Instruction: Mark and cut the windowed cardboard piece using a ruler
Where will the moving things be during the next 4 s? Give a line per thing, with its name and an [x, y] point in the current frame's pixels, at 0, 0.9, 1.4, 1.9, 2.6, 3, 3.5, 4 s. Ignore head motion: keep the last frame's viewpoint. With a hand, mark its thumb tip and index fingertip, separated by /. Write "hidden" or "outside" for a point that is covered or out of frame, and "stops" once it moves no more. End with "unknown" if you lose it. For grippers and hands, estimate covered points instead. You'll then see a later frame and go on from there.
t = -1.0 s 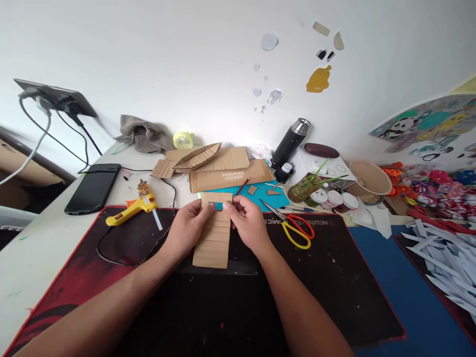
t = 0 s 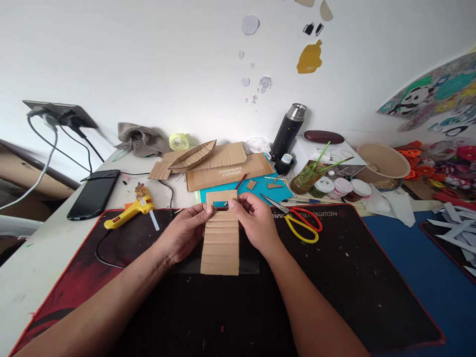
cardboard strip with a window cutout: [221, 233] [215, 231] [217, 228] [211, 231] [211, 233] [215, 224] [188, 203] [212, 202]
left hand: [216, 208]/[216, 211] [221, 208]/[220, 211] [205, 195]/[206, 189] [214, 201]/[215, 205] [214, 209]/[209, 214] [210, 207]/[208, 209] [175, 194]/[179, 193] unknown
right hand: [228, 200]/[232, 208] [223, 203]/[230, 212] [228, 199]/[234, 208] [217, 207]/[222, 214] [221, 209]/[221, 217] [222, 205]/[227, 215] [228, 197]/[219, 205] [241, 193]/[248, 188]

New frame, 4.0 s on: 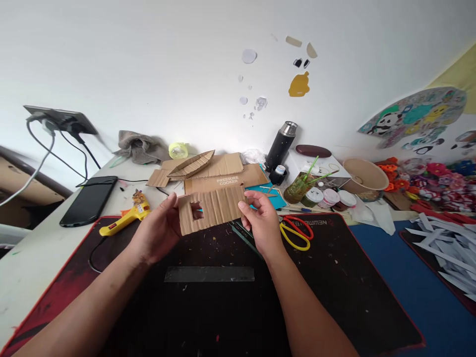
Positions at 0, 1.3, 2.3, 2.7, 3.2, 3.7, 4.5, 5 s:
cardboard strip with a window cutout: [211, 209] [156, 192] [163, 199] [172, 183] [184, 195] [191, 201] [195, 208] [192, 205]
clear plastic ruler: [210, 275] [200, 274] [143, 311] [119, 301] [217, 213] [225, 218] [227, 221] [229, 221]
right hand: [239, 202]/[244, 196] [182, 291]/[198, 267] [146, 318]/[162, 299] [121, 312]/[140, 304] [203, 203]/[214, 207] [212, 197]/[219, 210] [213, 200]/[228, 215] [215, 199]/[226, 213]

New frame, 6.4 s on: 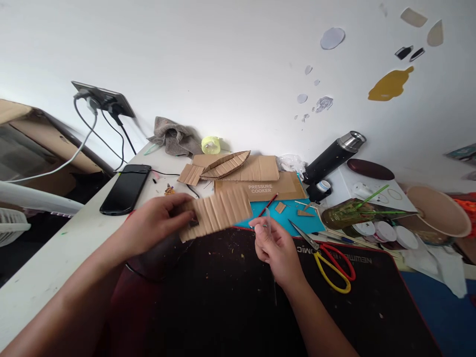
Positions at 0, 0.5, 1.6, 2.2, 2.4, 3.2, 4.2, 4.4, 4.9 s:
cardboard strip with a window cutout: [216, 212] [240, 215] [243, 218] [239, 218] [242, 219] [242, 216] [233, 214] [229, 206] [237, 212]
clear plastic ruler: [271, 262] [264, 263] [271, 260] [266, 268] [267, 269] [266, 270] [263, 266] [269, 262] [268, 262]
left hand: [200, 215]/[196, 216] [239, 231]/[230, 232] [228, 230]/[230, 239] [222, 224]/[228, 235] [223, 229]/[230, 240] [226, 230]/[231, 240] [229, 217]/[216, 222] [226, 210]/[213, 216] [237, 227]/[231, 226]
right hand: [255, 222]/[251, 230] [250, 225]/[250, 235] [253, 224]/[259, 235] [258, 230]/[242, 239] [263, 230]/[243, 240] [260, 232]/[245, 244] [243, 232]/[240, 240] [253, 224]/[248, 234] [249, 227]/[250, 236]

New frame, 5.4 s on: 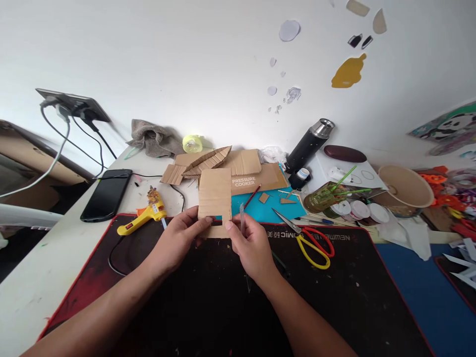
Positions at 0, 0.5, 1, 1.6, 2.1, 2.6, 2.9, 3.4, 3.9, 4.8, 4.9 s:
left hand: [217, 216]/[216, 220] [224, 225]/[219, 225] [206, 209]/[209, 216] [223, 225]/[219, 227] [225, 226]/[221, 234] [207, 214]/[218, 223] [202, 216]/[214, 228] [206, 215]/[217, 223] [203, 216]/[214, 229] [206, 214]/[215, 219] [207, 214]/[214, 218]
right hand: [225, 220]/[229, 231] [225, 222]/[233, 234] [236, 212]/[240, 224] [228, 221]/[233, 233] [227, 221]/[234, 232] [234, 215]/[239, 227] stops

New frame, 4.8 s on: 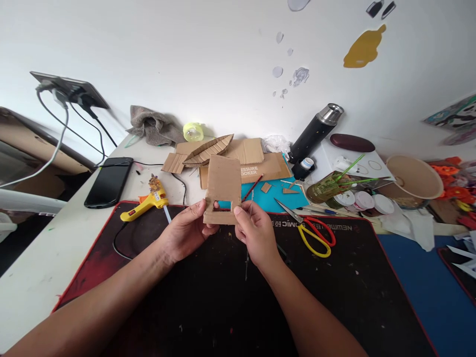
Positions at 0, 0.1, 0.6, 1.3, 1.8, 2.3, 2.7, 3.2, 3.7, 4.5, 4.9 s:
cardboard strip with a window cutout: [223, 190] [223, 190] [222, 187] [222, 187] [223, 188] [227, 187] [230, 190] [229, 190] [234, 197] [231, 198] [230, 201]
left hand: [207, 201]/[215, 206] [207, 201]/[215, 206] [205, 202]/[210, 202] [204, 201]/[210, 202] [206, 200]/[213, 203] [209, 201]/[218, 211] [216, 198]/[223, 206] [216, 201]/[221, 208] [220, 201]/[223, 213] [229, 211]/[226, 209] [227, 214]/[224, 209]
right hand: [233, 204]/[238, 217] [232, 204]/[238, 217] [232, 203]/[237, 216] [232, 204]/[237, 217] [232, 204]/[238, 218] [235, 206]/[240, 218] [236, 203]/[243, 217] [237, 205]/[243, 218] [237, 207]/[235, 216] [232, 213]/[230, 218] [229, 214]/[239, 230]

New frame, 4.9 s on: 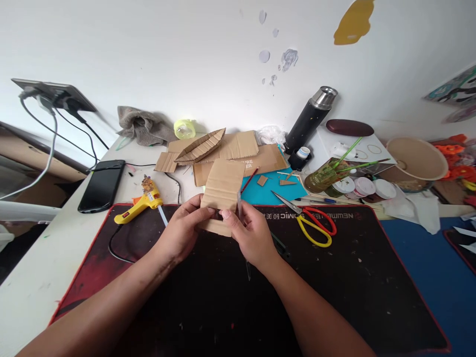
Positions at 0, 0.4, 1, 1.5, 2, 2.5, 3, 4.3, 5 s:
cardboard strip with a window cutout: [222, 195] [221, 197] [225, 196] [224, 198] [222, 200] [229, 195] [225, 196] [206, 190] [207, 189]
left hand: [219, 209]/[218, 204] [229, 221]/[225, 218] [225, 212]/[223, 210] [221, 215]/[219, 208] [225, 222]/[222, 218] [219, 214]/[219, 216] [220, 218]/[213, 221] [213, 206]/[212, 211] [223, 212]/[222, 218]
right hand: [222, 209]/[235, 224] [225, 210]/[239, 226] [228, 207]/[236, 221] [225, 210]/[233, 224] [224, 212]/[238, 227] [233, 203]/[233, 213] [229, 204]/[232, 216] [228, 201]/[232, 212] [226, 203]/[230, 212]

